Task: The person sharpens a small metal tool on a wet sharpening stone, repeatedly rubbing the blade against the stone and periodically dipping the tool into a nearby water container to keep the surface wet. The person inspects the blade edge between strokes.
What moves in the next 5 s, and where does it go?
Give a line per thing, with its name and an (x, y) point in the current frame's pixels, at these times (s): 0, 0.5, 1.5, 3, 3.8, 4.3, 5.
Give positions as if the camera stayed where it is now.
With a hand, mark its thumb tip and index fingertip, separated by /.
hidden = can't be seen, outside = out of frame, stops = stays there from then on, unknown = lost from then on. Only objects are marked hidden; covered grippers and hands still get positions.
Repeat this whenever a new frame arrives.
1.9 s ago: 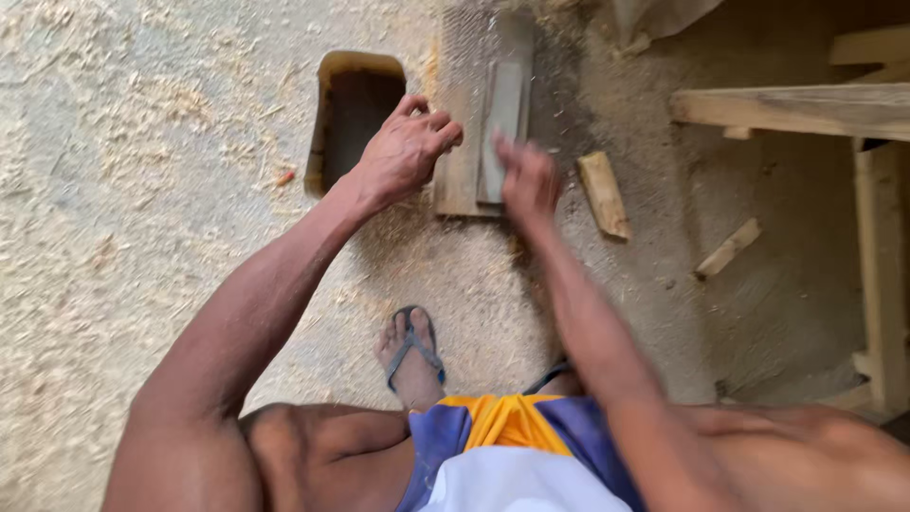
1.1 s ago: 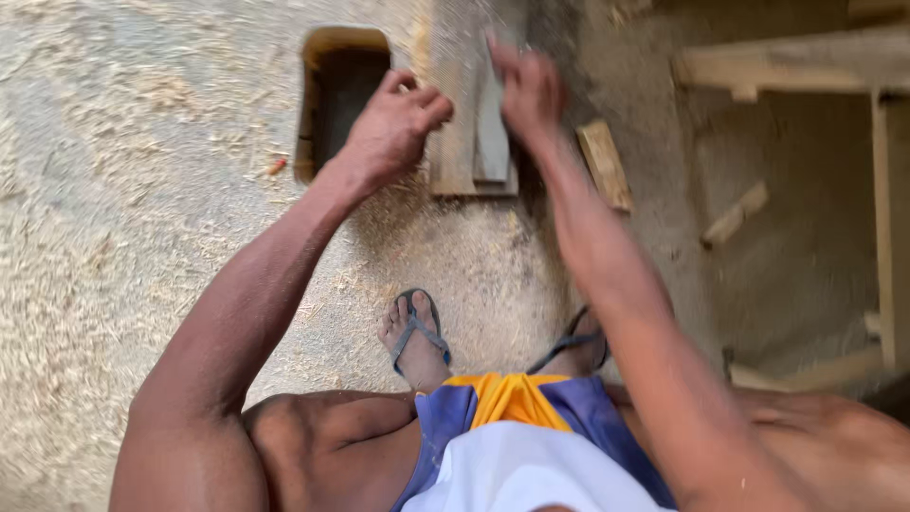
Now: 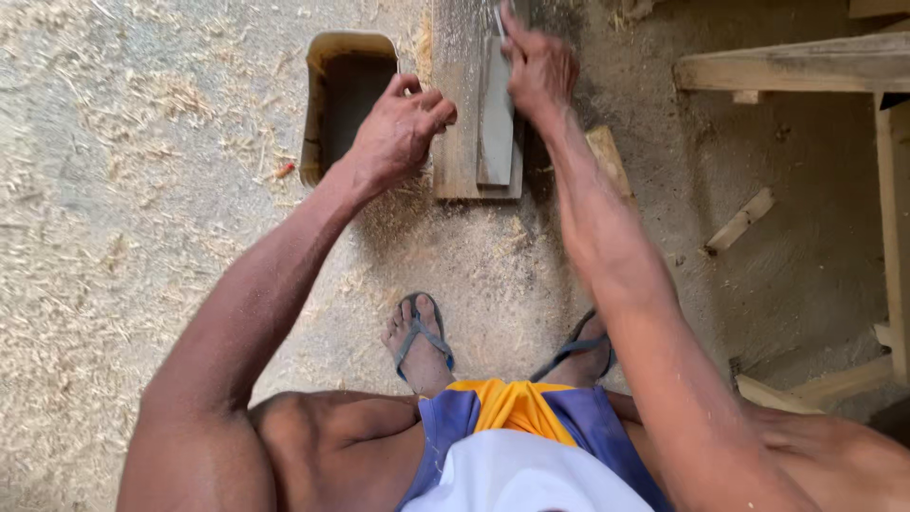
slotted metal planer blade: (502, 24) (503, 150) (505, 36) (504, 45) (503, 95) (497, 119) (503, 146)
right hand: (511, 65)/(501, 36) (515, 145)/(498, 114) (514, 75)/(499, 55) (510, 66)/(497, 54) (514, 95)/(495, 75) (512, 111)/(494, 93) (512, 113)/(497, 91)

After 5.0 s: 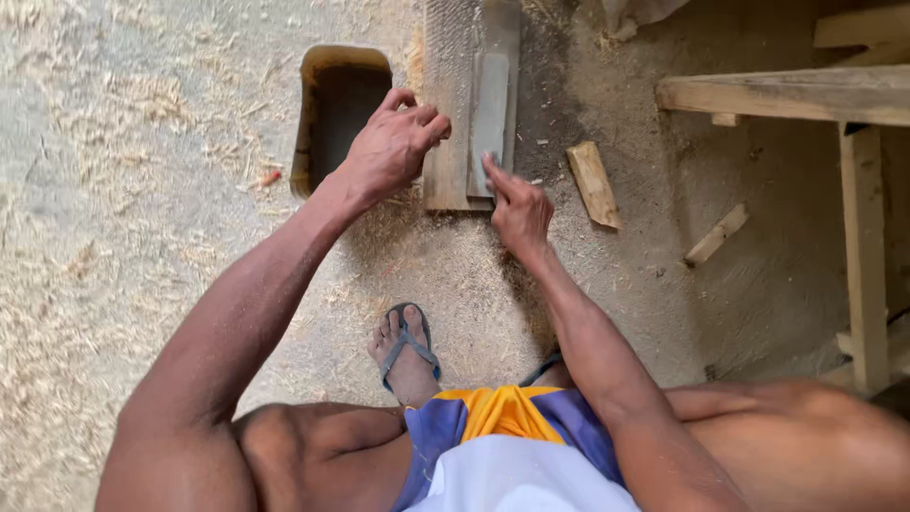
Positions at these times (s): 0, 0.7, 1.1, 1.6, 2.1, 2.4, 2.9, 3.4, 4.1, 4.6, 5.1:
slotted metal planer blade: (489, 168) (487, 138) (488, 160) (487, 100) (497, 42) (526, 81) (506, 111) (514, 133) hidden hidden (478, 50)
slotted metal planer blade: hidden hidden hidden hidden hidden (446, 128) (433, 166) (442, 191) (265, 91) (303, 84) (339, 103)
left hand: (421, 130)/(439, 131) (427, 127)/(446, 129) (426, 130)/(444, 134) (434, 133)/(450, 131) (428, 128)/(441, 125) (465, 104)/(468, 73) (479, 123)/(477, 114) (483, 152)/(480, 150) (242, 7)/(243, 18) (289, 5)/(300, 29) (390, 51)/(387, 42)
right hand: (498, 136)/(483, 115) (497, 136)/(483, 118) (499, 145)/(485, 126) (499, 103)/(478, 88) (504, 56)/(498, 25) (562, 67)/(526, 65) (573, 99)/(513, 102) (512, 121)/(505, 123) (364, 108)/(358, 110) (385, 108)/(377, 104) (452, 66)/(467, 52)

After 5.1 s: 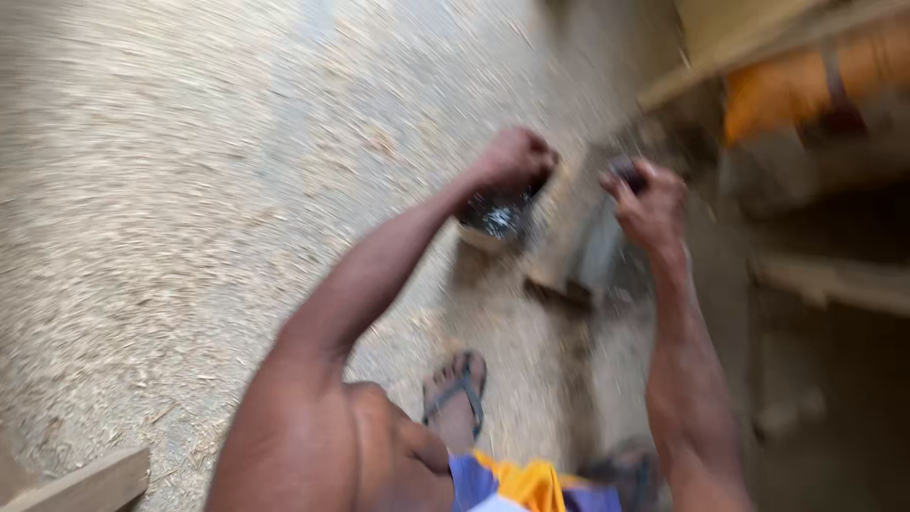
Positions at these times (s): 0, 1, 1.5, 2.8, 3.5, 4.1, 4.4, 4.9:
slotted metal planer blade: (626, 174) (615, 220) (605, 207) hidden (605, 260) (604, 259) (611, 235) (619, 193)
slotted metal planer blade: (501, 177) (552, 222) (544, 211) (471, 165) (525, 185) (574, 202) (567, 233) hidden
left hand: (551, 159)/(549, 154) (598, 206)/(608, 198) (584, 192)/(588, 187) (485, 131)/(481, 125) (503, 204)/(505, 216) (583, 165)/(586, 172) (584, 204)/(597, 209) (537, 227)/(564, 228)
right hand: (602, 178)/(616, 174) (630, 203)/(606, 214) (621, 202)/(603, 204) (514, 198)/(517, 196) (613, 261)/(618, 247) (596, 275)/(618, 244) (607, 255)/(622, 226) (614, 213)/(619, 188)

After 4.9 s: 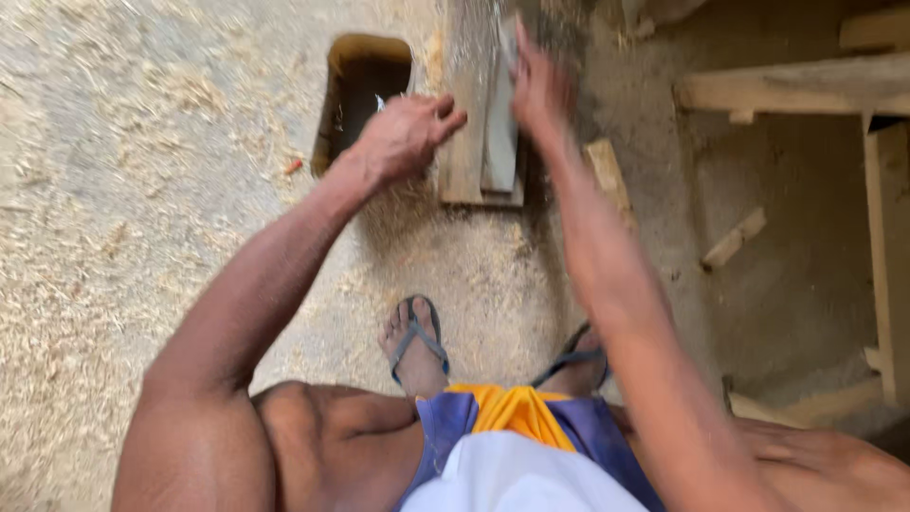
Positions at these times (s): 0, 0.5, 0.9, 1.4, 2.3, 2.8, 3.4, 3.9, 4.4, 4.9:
slotted metal planer blade: (509, 46) (512, 159) (513, 162) (519, 69) (516, 71) (511, 166) (512, 67) (508, 145) (513, 91) (512, 64)
left hand: (426, 128)/(457, 118) (442, 124)/(466, 117) (445, 123)/(461, 121) (441, 126)/(461, 119) (437, 128)/(462, 117) (441, 125)/(467, 118) (448, 118)/(461, 105) (452, 110)/(466, 99) (450, 123)/(470, 105) (448, 119)/(462, 113)
right hand: (512, 73)/(507, 40) (517, 159)/(518, 119) (516, 163)/(518, 120) (522, 98)/(524, 56) (522, 95)/(518, 56) (530, 149)/(521, 112) (512, 101)/(512, 53) (513, 125)/(512, 81) (512, 115)/(514, 77) (518, 112)/(517, 68)

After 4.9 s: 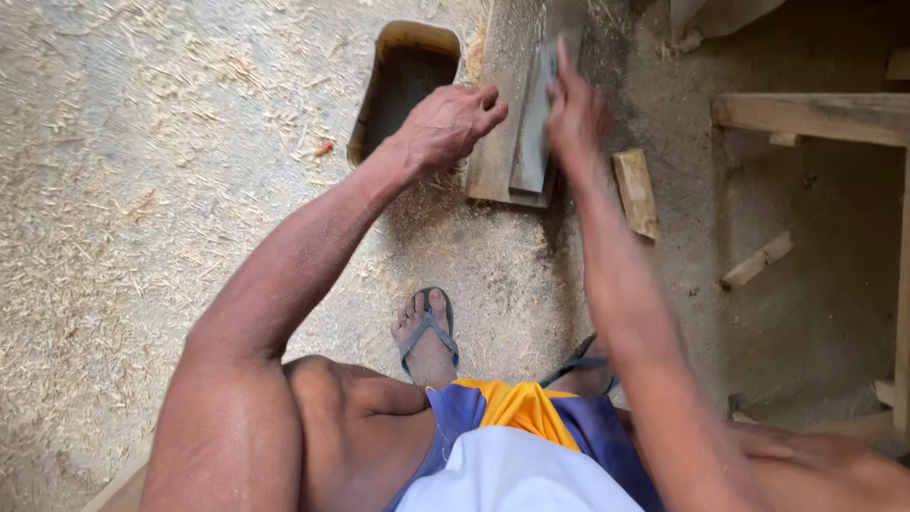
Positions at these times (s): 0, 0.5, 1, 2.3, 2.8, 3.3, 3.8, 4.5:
slotted metal planer blade: (552, 64) (579, 73) hidden hidden (415, 36) (576, 88) (561, 128) (562, 135)
slotted metal planer blade: hidden hidden hidden hidden hidden (493, 129) (489, 158) (493, 171)
left hand: (483, 114)/(498, 109) (513, 100)/(502, 98) (503, 98)/(501, 91) (512, 127)/(502, 125) (517, 129)/(506, 124) (506, 108)/(529, 87) (530, 130)/(528, 132) (529, 149)/(529, 143)
right hand: (553, 113)/(557, 69) (581, 82)/(597, 43) (590, 123)/(608, 102) (424, 84)/(405, 87) (447, 41)/(418, 28) (568, 98)/(574, 81) (554, 132)/(571, 123) (559, 136)/(569, 109)

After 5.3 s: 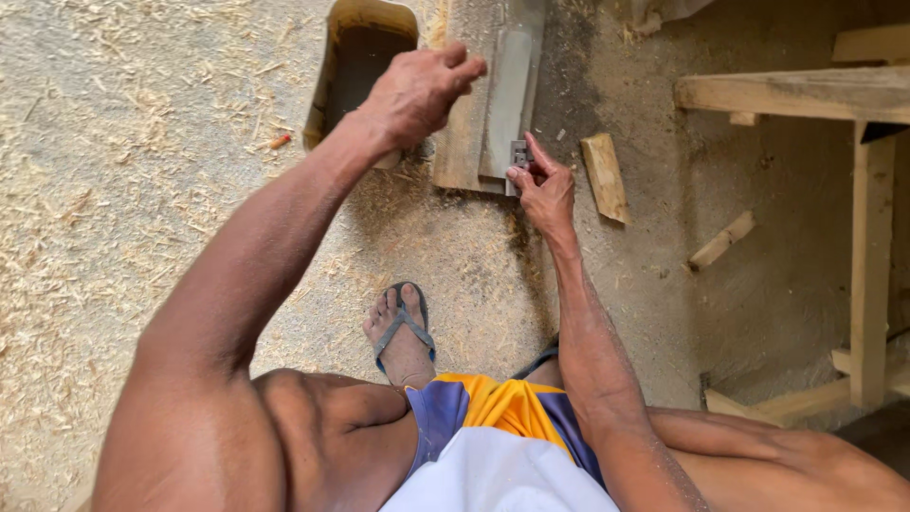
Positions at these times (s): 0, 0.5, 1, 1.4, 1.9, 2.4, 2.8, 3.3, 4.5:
slotted metal planer blade: (520, 156) (522, 75) (520, 70) (519, 85) (506, 125) (520, 60) (517, 51) (508, 162) (512, 102)
left hand: (467, 83)/(481, 68) (467, 71)/(493, 43) outside/(393, 1) (402, 70)/(410, 73) outside (507, 12)/(537, 18) (435, 91)/(482, 84) (445, 100)/(474, 95) (445, 101)/(476, 89)
right hand: (513, 158)/(528, 121) (518, 101)/(514, 74) (523, 98)/(514, 66) (519, 97)/(510, 75) (511, 105)/(503, 80) (521, 101)/(513, 93) (522, 79)/(509, 66) (520, 118)/(508, 95) (526, 104)/(514, 69)

